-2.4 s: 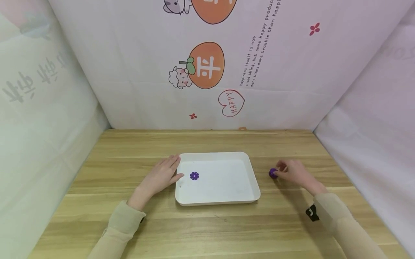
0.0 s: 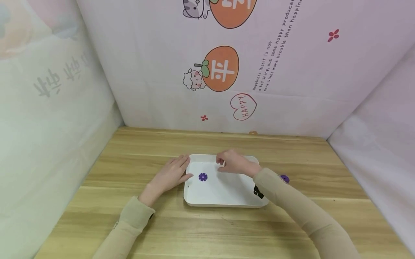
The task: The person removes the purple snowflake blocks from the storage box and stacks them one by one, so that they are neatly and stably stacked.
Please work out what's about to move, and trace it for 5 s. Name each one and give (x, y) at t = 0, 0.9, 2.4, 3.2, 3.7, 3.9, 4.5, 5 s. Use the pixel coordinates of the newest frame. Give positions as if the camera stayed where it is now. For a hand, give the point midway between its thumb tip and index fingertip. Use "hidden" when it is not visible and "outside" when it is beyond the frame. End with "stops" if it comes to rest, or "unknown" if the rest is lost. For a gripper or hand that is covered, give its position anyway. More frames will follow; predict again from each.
purple snowflake block: (203, 177) (203, 177) (202, 175) (213, 171) (224, 169) (233, 168) (247, 168) (259, 167)
right hand: (222, 168) (208, 175) (207, 176) (218, 173) (229, 171) (238, 171) (254, 170) (265, 170)

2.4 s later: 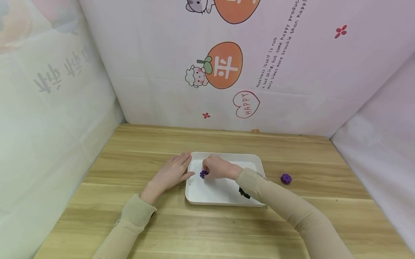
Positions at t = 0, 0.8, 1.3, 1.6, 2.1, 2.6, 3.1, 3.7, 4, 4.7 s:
purple snowflake block: (204, 173) (216, 169) (227, 168) (235, 167) (250, 167) (262, 166) (275, 170) (285, 173) (287, 175) (287, 176)
right hand: (209, 175) (220, 172) (232, 170) (241, 170) (256, 169) (268, 169) (281, 172) (291, 176) stops

